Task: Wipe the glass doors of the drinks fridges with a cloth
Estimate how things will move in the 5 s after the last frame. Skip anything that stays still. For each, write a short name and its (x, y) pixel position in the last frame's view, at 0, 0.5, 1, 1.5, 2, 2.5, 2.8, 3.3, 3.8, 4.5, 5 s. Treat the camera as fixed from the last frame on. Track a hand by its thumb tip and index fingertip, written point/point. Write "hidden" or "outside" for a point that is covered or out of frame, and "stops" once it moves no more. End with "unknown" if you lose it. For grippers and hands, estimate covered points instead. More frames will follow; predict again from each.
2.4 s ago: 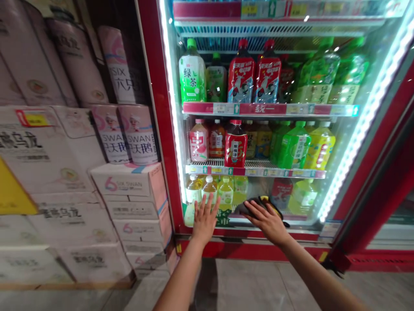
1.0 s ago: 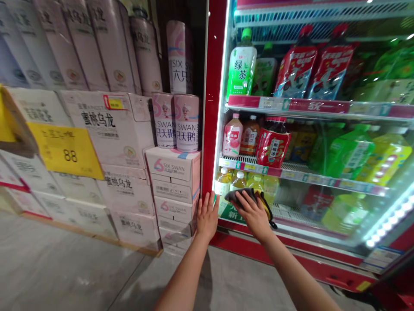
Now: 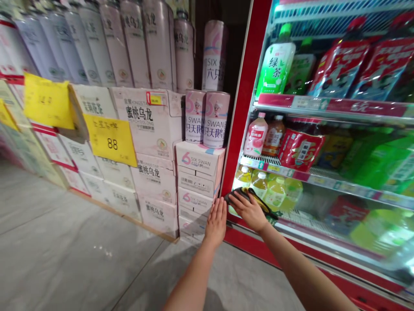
grey and yellow cleaning cloth: (248, 200) (242, 198) (260, 202) (287, 204) (308, 217) (329, 229) (355, 218) (396, 241) (409, 260) outside (387, 237)
left hand: (221, 217)/(226, 202) (217, 221)/(224, 205) (223, 220)/(230, 204) (239, 215)/(248, 201) (252, 215)/(265, 201) (272, 216)/(288, 205) (286, 221)/(307, 211) (305, 230)/(333, 224) (325, 240)/(357, 235) (324, 238)/(352, 230) (310, 236)/(333, 226)
right hand: (235, 208)/(227, 201) (229, 207)/(223, 202) (250, 212)/(241, 203) (277, 214)/(265, 203) (295, 223)/(286, 213) (316, 236)/(306, 226) (343, 231)/(328, 215) (372, 244)/(379, 226) (400, 252)/outside outside (360, 235)/(389, 228)

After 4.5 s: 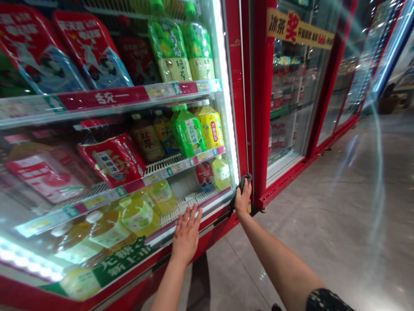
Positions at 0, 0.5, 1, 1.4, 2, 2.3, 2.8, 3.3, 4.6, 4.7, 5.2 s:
grey and yellow cleaning cloth: (242, 187) (224, 189) (209, 196) (201, 212) (168, 232) (176, 238) (144, 260) (100, 289) (155, 268) (176, 255) (198, 233)
left hand: (197, 229)/(201, 210) (188, 240)/(191, 220) (164, 260)/(171, 238) (151, 275)/(160, 250) (126, 303)/(134, 272) outside/(115, 289) outside/(90, 310) outside outside/(116, 301) outside/(127, 290) (160, 275)/(170, 252)
right hand: (240, 190)/(249, 179) (216, 199)/(220, 184) (207, 210)/(197, 201) (196, 228)/(185, 227) (166, 247)/(147, 249) (171, 256)/(156, 260) (135, 283)/(126, 287) outside (150, 292)/(135, 297) (175, 274)/(160, 280) (195, 251)/(186, 253)

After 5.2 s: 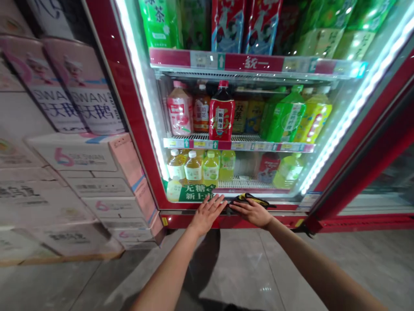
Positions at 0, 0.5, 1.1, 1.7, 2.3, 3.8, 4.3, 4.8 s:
grey and yellow cleaning cloth: (248, 203) (282, 198) (308, 199) (310, 185) (329, 147) outside outside (382, 147)
left hand: (212, 212)/(226, 202) (236, 207)/(253, 199) (244, 206)/(260, 197) (249, 199)/(264, 189) (271, 185)/(286, 176) (366, 106)/(390, 83) (370, 109)/(396, 80) (389, 114)/outside
right hand: (241, 215)/(233, 211) (271, 207)/(261, 203) (297, 199)/(314, 195) (302, 188)/(311, 173) (320, 165)/(321, 144) outside (408, 118)/(403, 97) (376, 154)/(360, 147)

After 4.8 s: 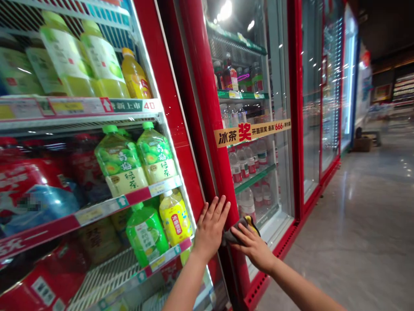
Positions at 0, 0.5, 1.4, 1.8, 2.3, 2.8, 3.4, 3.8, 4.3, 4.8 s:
grey and yellow cleaning cloth: (241, 231) (253, 243) (266, 257) (266, 248) (270, 233) (282, 231) (282, 217) (289, 200) (294, 200) (298, 203)
left hand: (220, 220)/(230, 203) (238, 240)/(246, 224) (242, 271)/(249, 251) (250, 277)/(257, 258) (259, 258)/(262, 243) (269, 249)/(272, 235) (270, 246)/(263, 230) (281, 231)/(281, 216) stops
right hand: (241, 239)/(227, 239) (253, 263)/(246, 262) (272, 277)/(265, 280) (269, 268)/(261, 268) (269, 250)/(261, 247) (282, 240)/(275, 239) (284, 228)/(279, 223) (289, 210)/(283, 205) (293, 209)/(288, 201) (295, 206)/(294, 196)

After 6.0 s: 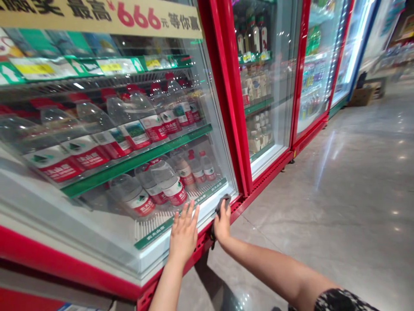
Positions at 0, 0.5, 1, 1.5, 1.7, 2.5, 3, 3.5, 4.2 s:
grey and yellow cleaning cloth: (222, 208) (234, 197) (242, 165) (239, 170) (243, 189) (231, 170) (226, 184) (218, 190) (220, 209)
left hand: (195, 227)/(199, 206) (193, 229)/(199, 209) (193, 227)/(197, 209) (193, 226)/(197, 208) (193, 226)/(197, 208) (191, 228)/(197, 210) (189, 232)/(196, 213) (183, 246)/(190, 226) (174, 261)/(183, 240)
right hand: (217, 216)/(223, 200) (230, 198)/(236, 184) (240, 177)/(242, 163) (233, 181)/(238, 166) (240, 196)/(250, 182) (224, 180)/(231, 167) (221, 196)/(222, 181) (217, 204)/(209, 192) (221, 221)/(208, 219)

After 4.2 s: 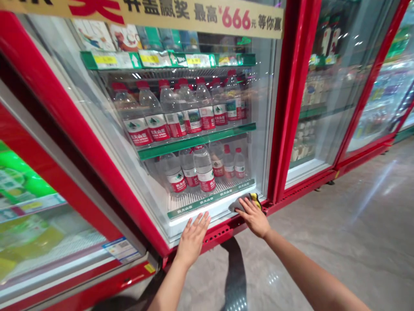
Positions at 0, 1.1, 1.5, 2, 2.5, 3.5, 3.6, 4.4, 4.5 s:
grey and yellow cleaning cloth: (245, 204) (228, 199) (222, 207) (198, 217) (195, 218) (187, 240) (180, 239) (176, 242) (170, 231)
left hand: (199, 234)/(210, 219) (187, 248)/(197, 230) (179, 253)/(191, 236) (169, 264)/(181, 244) (158, 275)/(172, 252) (151, 290)/(163, 263) (147, 291)/(159, 264) (140, 285)/(150, 258) (142, 281)/(150, 254)
right hand: (244, 215)/(233, 210) (227, 213)/(213, 209) (219, 221)/(206, 218) (195, 233)/(181, 231) (190, 235)/(177, 232) (174, 259)/(168, 257) (170, 257)/(161, 256) (161, 264)/(154, 262) (161, 253)/(148, 250)

